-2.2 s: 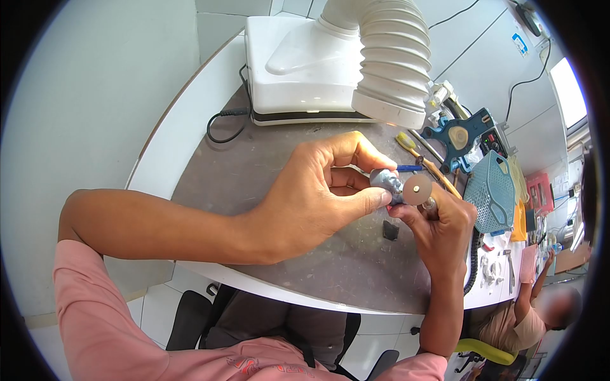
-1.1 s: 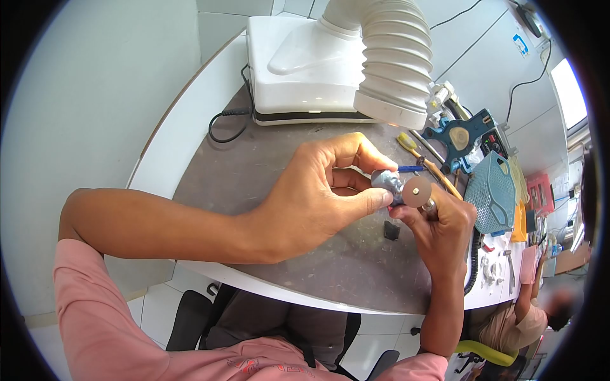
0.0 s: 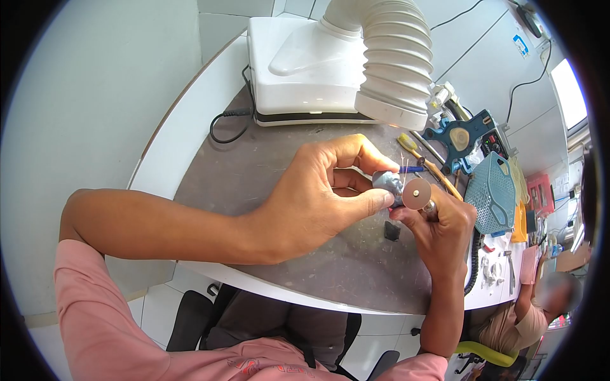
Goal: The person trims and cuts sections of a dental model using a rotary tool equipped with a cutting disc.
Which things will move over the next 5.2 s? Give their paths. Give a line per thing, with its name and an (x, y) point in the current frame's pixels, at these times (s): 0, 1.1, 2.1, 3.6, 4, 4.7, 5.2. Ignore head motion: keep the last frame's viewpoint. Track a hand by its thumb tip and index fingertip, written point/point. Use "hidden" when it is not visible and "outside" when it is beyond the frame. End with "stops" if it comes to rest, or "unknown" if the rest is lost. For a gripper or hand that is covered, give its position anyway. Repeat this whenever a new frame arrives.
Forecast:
right hand: (384, 216)/(420, 216) (390, 207)/(421, 216) (392, 206)/(422, 217) (391, 207)/(421, 216) (389, 209)/(420, 215) stops

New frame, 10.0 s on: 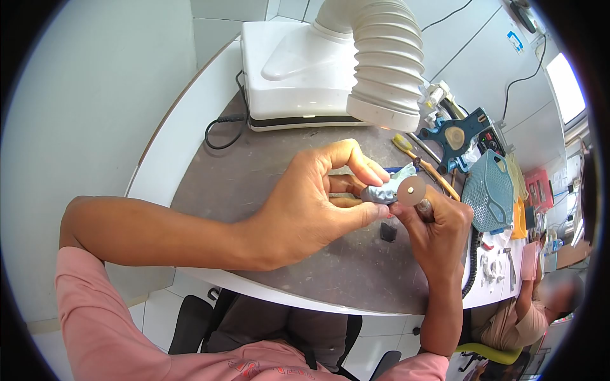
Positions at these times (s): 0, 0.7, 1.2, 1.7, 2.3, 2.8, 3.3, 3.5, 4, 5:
right hand: (387, 205)/(418, 220) (385, 207)/(418, 219) (385, 207)/(417, 219) (385, 208)/(417, 219) (384, 207)/(416, 217) (385, 207)/(414, 217) (384, 207)/(414, 216) (384, 208)/(414, 216) (380, 213)/(409, 210) (377, 215)/(413, 216)

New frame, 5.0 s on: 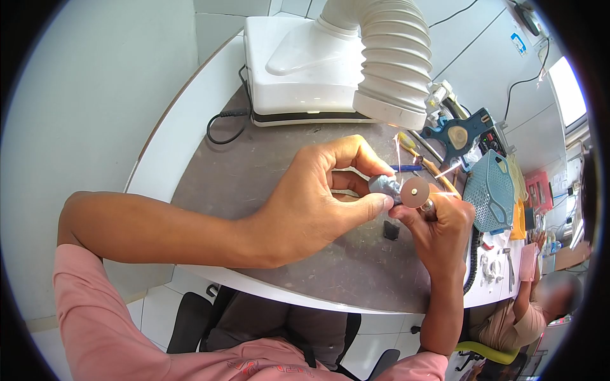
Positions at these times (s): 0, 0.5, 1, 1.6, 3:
blue dental model: (385, 187) (385, 186) (387, 182) (389, 177) (400, 177)
rotary tool with cutting disc: (420, 199) (422, 197) (420, 199) (442, 189) (454, 189)
right hand: (381, 214)/(416, 214) (384, 212)/(417, 214) (383, 212)/(417, 215) (403, 195)/(437, 207) (414, 201)/(424, 183)

